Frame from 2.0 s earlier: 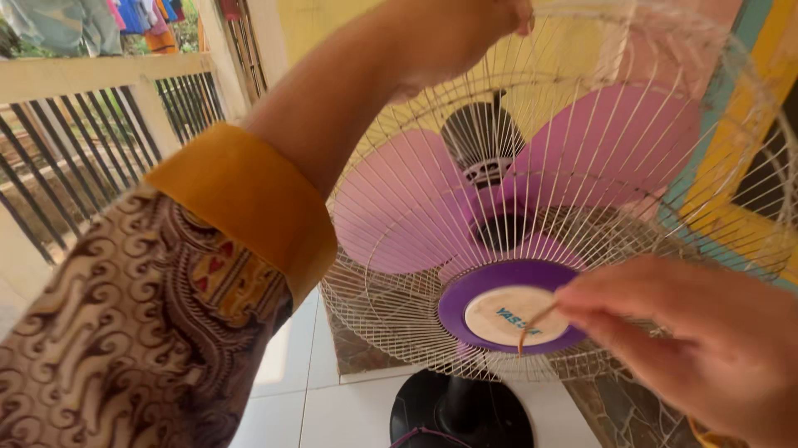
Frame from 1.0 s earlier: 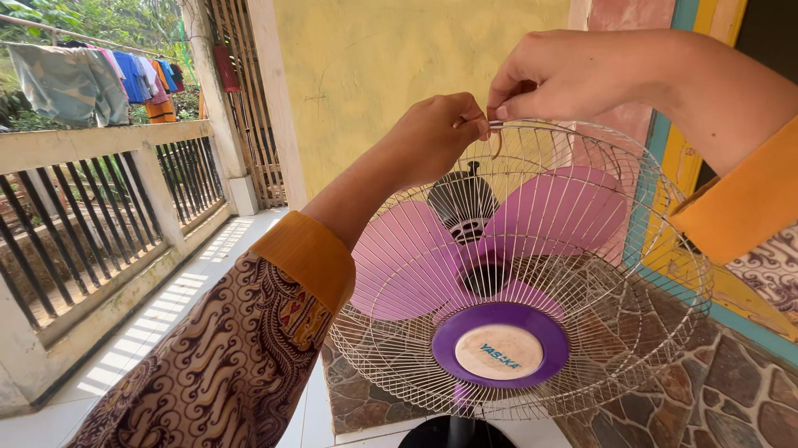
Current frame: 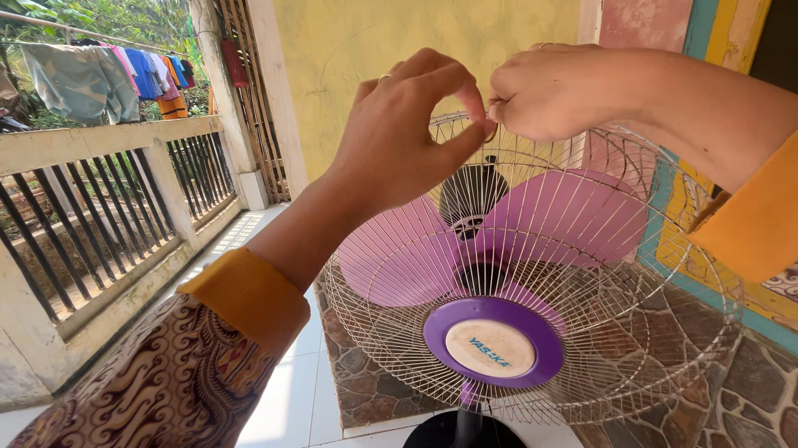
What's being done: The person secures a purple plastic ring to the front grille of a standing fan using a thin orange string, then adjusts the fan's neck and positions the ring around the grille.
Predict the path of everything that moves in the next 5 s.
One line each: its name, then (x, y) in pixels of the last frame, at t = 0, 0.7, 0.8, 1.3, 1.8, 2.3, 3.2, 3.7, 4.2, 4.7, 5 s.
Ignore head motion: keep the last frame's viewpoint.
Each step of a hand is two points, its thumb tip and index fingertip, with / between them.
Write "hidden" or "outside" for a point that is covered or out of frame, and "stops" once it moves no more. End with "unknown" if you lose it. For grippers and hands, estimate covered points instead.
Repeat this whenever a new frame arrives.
wire front fan grille with purple hub: (493, 321) (494, 305) (496, 308) (490, 336) (497, 313) (490, 330) (497, 323) (498, 318) (497, 321) (491, 324) (489, 323)
thin orange string: (491, 129) (492, 121) (492, 119) (492, 114) (490, 103) (493, 79) (496, 83) (497, 78) (493, 91) (483, 95) (480, 94)
left hand: (475, 134)/(467, 120) (465, 135)/(481, 113) (462, 128)/(478, 115) (486, 91)/(470, 89) (467, 53)/(455, 58) (490, 37)/(481, 49) (488, 61)/(492, 51) (471, 74)/(453, 68) (485, 74)/(485, 72) (479, 73)/(463, 35) (467, 67)/(470, 57)
right hand: (506, 109)/(548, 122) (514, 100)/(524, 113) (517, 100)/(524, 114) (496, 115)/(512, 121) (512, 81)/(501, 70) (502, 30)/(506, 11) (503, 65)/(503, 59) (495, 45)/(495, 38) (497, 44)/(501, 29) (482, 46)/(491, 53) (481, 56)/(484, 59)

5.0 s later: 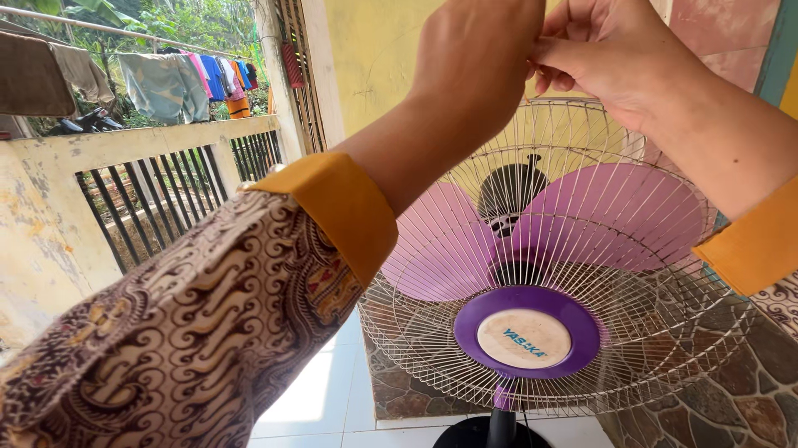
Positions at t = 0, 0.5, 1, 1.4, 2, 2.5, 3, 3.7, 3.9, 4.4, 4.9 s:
thin orange string: (524, 84) (521, 82) (518, 80) (524, 79) (533, 67) (526, 51) (526, 53) (528, 54) (537, 50) (544, 58) (548, 77)
left hand: (511, 58)/(514, 48) (510, 77)/(521, 73) (526, 56)/(511, 74) (531, 53)/(517, 72) (505, 31)/(481, 38) outside/(495, 23) outside/(514, 17) outside/(513, 3) outside outside/(526, 8) (542, 72)/(540, 52)
right hand: (526, 47)/(529, 50) (543, 64)/(543, 13) (535, 84)/(542, 63) (540, 52)/(543, 45) (565, 41)/(574, 31) (562, 26)/(568, 20) (560, 20)/(556, 22) (561, 30)/(557, 23) (574, 22)/(566, 16) (586, 28)/(586, 25) (575, 12)/(578, 8)

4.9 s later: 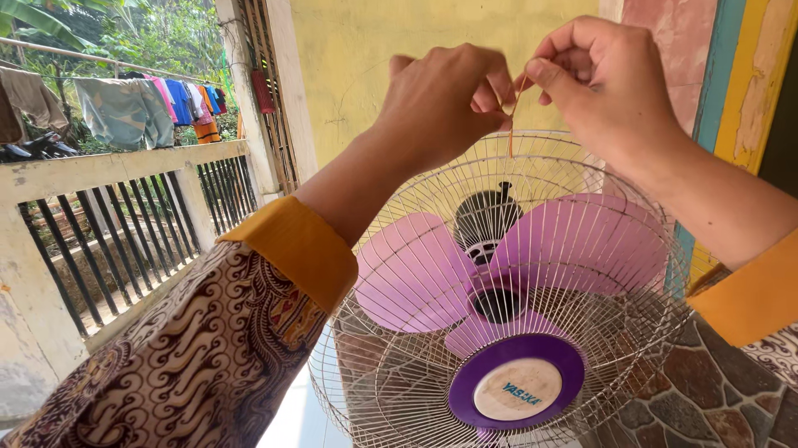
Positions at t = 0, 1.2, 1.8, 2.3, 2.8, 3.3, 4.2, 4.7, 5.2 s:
wire front fan grille with purple hub: (516, 360) (509, 355) (507, 345) (503, 360) (495, 353) (502, 349) (499, 347) (490, 357) (490, 356)
thin orange string: (511, 124) (500, 124) (510, 119) (510, 125) (520, 112) (498, 124) stops
left hand: (505, 120)/(503, 102) (494, 99)/(494, 97) (513, 94)/(513, 88) (504, 108)/(513, 104) (506, 114)/(505, 111) (498, 96)/(479, 101) (488, 74)/(470, 81) (491, 83)/(483, 91) (499, 93)/(483, 112)
right hand: (533, 67)/(535, 64) (516, 106)/(516, 97) (516, 90)/(516, 84) (545, 107)/(530, 103) (548, 99)/(529, 98) (538, 115)/(524, 119) (546, 154)/(539, 173) (499, 125)/(491, 119) (522, 132)/(524, 125)

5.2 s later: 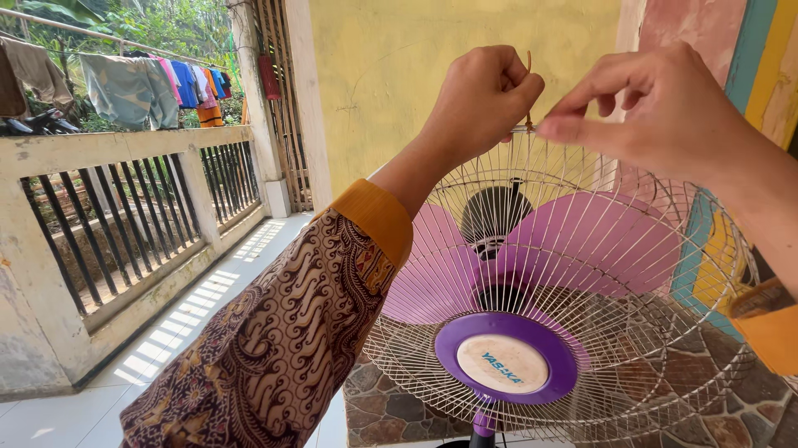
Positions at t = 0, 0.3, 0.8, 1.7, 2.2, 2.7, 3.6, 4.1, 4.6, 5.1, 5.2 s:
wire front fan grille with purple hub: (506, 337) (508, 341) (521, 333) (517, 332) (518, 333) (515, 333) (513, 339) (511, 327) (507, 339) (518, 336) (523, 337)
thin orange string: (529, 115) (527, 113) (524, 112) (516, 114) (522, 117) (526, 118) (529, 128) (529, 122) (520, 117) stops
left hand: (536, 79)/(517, 98) (533, 71)/(515, 87) (515, 48)/(506, 62) (508, 47)/(488, 69) (502, 46)/(494, 70) (511, 59)/(502, 67) (565, 58)/(516, 76) (576, 49)/(510, 85) (570, 34)/(499, 55) (526, 57)/(462, 37) (520, 69)/(451, 56)
right hand: (556, 120)/(558, 113) (546, 110)/(558, 106) (563, 61)/(568, 66) (555, 119)/(540, 104) (568, 125)/(549, 109) (572, 125)/(556, 112) (547, 122)/(541, 112) (554, 118)/(548, 111) (562, 119)/(557, 115) (567, 108)/(557, 111) (572, 111)/(562, 115)

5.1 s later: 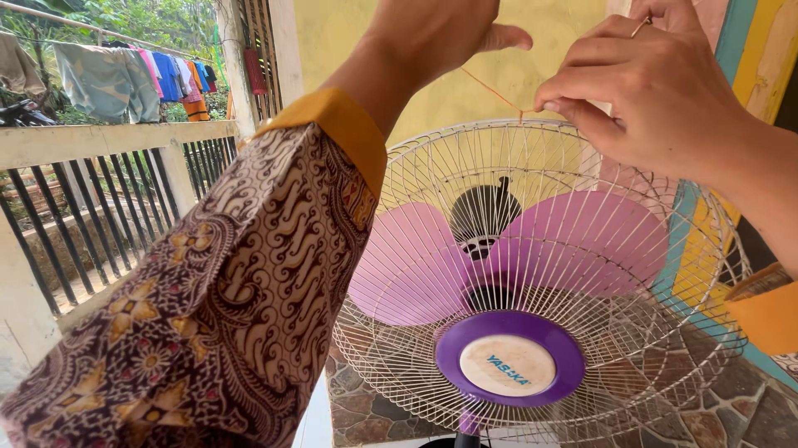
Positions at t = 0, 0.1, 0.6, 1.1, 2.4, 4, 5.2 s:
wire front fan grille with purple hub: (509, 337) (514, 338) (493, 338) (499, 333) (505, 324) (513, 304) (498, 298)
thin orange string: (506, 102) (508, 108) (505, 113) (512, 116) (520, 111) hidden hidden
left hand: (519, 50)/(452, 27) (512, 62)/(441, 47) (493, 79)/(425, 73) (517, 39)/(463, 86) (487, 105)/(464, 119) (433, 173)/(420, 177) (455, 365)/(457, 357)
right hand: (561, 103)/(551, 106) (566, 107)/(557, 110) (568, 107)/(561, 110) (567, 113)/(556, 110) (575, 113)/(560, 94) (514, 367)/(499, 358) (508, 370)/(494, 358)

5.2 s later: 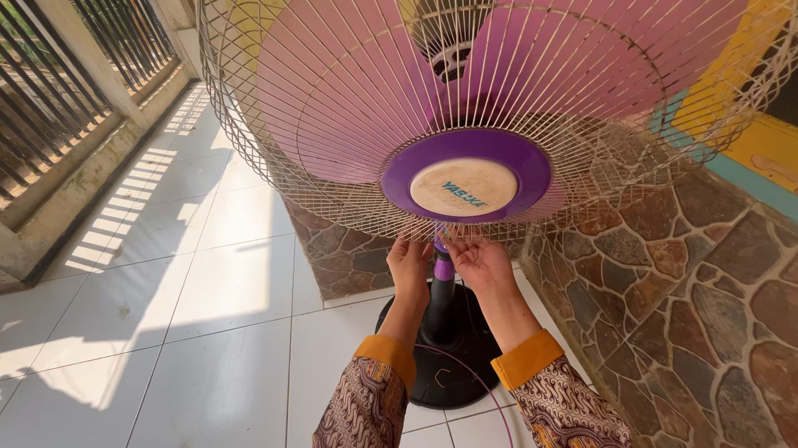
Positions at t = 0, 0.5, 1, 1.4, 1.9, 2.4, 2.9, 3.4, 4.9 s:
wire front fan grille with purple hub: (466, 156) (472, 158) (488, 159) (513, 165) (507, 172) (512, 173) (517, 163) (517, 158) (503, 161)
thin orange string: (438, 376) (438, 376) (438, 376) (437, 378) (437, 380) (453, 329) hidden hidden hidden
right hand: (476, 231)/(462, 221) (479, 232)/(464, 221) (464, 297)/(452, 291) (445, 397)/(439, 384) (438, 413)/(434, 393) (458, 332)/(463, 326) (468, 231)/(471, 226) (458, 231)/(458, 220) (459, 229)/(459, 219)

